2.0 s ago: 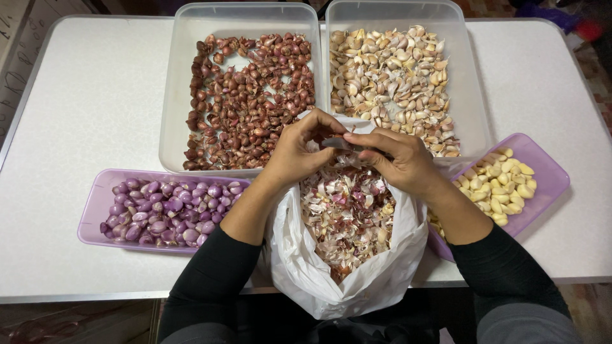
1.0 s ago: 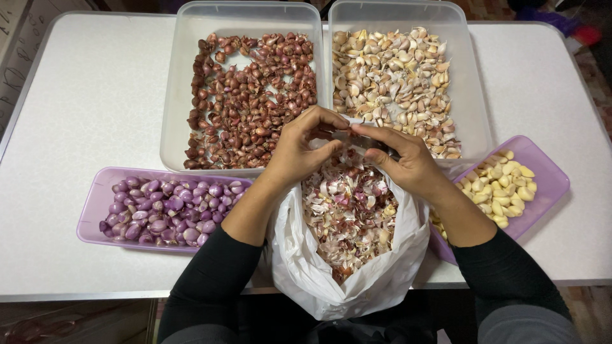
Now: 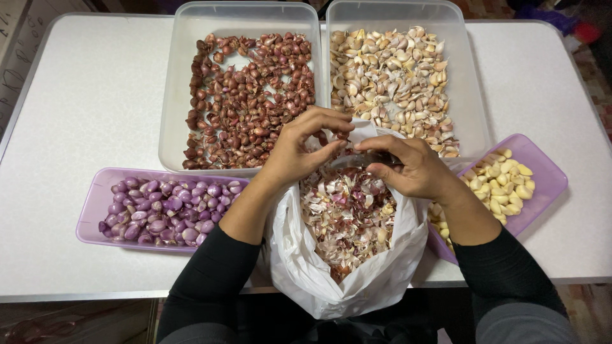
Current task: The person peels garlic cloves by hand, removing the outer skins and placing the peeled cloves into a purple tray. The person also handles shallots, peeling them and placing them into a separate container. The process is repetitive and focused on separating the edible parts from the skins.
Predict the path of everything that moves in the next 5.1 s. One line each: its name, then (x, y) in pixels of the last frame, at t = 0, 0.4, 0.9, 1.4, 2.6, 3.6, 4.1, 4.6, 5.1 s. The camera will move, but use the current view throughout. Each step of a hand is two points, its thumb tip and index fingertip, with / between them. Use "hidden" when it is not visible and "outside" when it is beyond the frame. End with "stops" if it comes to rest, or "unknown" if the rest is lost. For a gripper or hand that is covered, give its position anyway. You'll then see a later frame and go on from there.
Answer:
small paring knife: (368, 158) (361, 148) (378, 136) (368, 149) (371, 145) (375, 135) (365, 144) (368, 152) (361, 150)
left hand: (340, 144)/(347, 128) (342, 148)/(347, 129) (344, 145)/(349, 117) (337, 144)/(340, 125) (340, 138)/(341, 121) (343, 137)/(348, 120) (340, 145)/(345, 125) (338, 131)/(337, 119) (345, 153)/(347, 136)
right hand: (367, 170)/(359, 145) (364, 160)/(353, 136) (375, 147)/(365, 126) (366, 160)/(359, 131) (373, 157)/(361, 136) (379, 148)/(370, 125) (368, 157)/(358, 134) (369, 164)/(365, 133) (366, 161)/(359, 140)

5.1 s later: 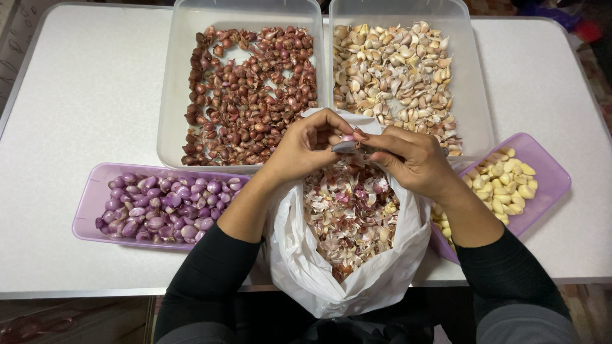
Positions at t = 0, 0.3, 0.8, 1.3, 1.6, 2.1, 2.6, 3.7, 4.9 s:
small purple shallot: (347, 139) (346, 141) (338, 118) (346, 124) stops
small paring knife: (363, 148) (360, 150) (371, 157) (367, 147) (369, 143) (367, 138) (369, 142) (369, 143) (369, 133)
left hand: (347, 151)/(349, 134) (346, 155)/(349, 135) (341, 128)/(342, 108) (344, 134)/(348, 112) (344, 133)/(349, 112) (342, 133)/(349, 112) (340, 133)/(347, 118) (342, 134)/(348, 118) (342, 135)/(342, 120)
right hand: (369, 159)/(361, 138) (368, 161)/(362, 143) (372, 164)/(364, 145) (371, 156)/(361, 139) (372, 152)/(360, 129) (372, 151)/(360, 124) (370, 154)/(360, 125) (371, 153)/(359, 123) (372, 143)/(362, 114)

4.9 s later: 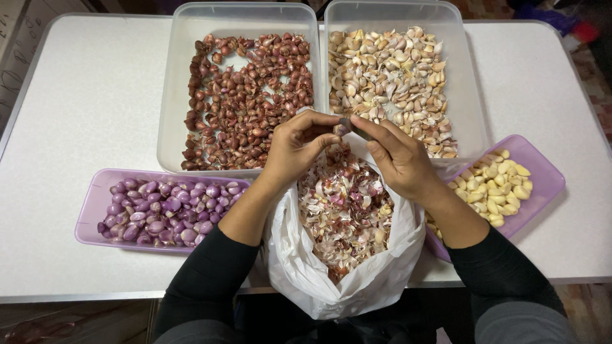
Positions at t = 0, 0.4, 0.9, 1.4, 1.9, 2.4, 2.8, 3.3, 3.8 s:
right hand: (366, 144)/(357, 116) (363, 152)/(352, 123) (359, 152)/(348, 125) (361, 146)/(350, 126) (369, 149)/(358, 117) (368, 147)/(352, 123) (368, 153)/(355, 130) (365, 152)/(352, 125) (359, 149)/(353, 124)

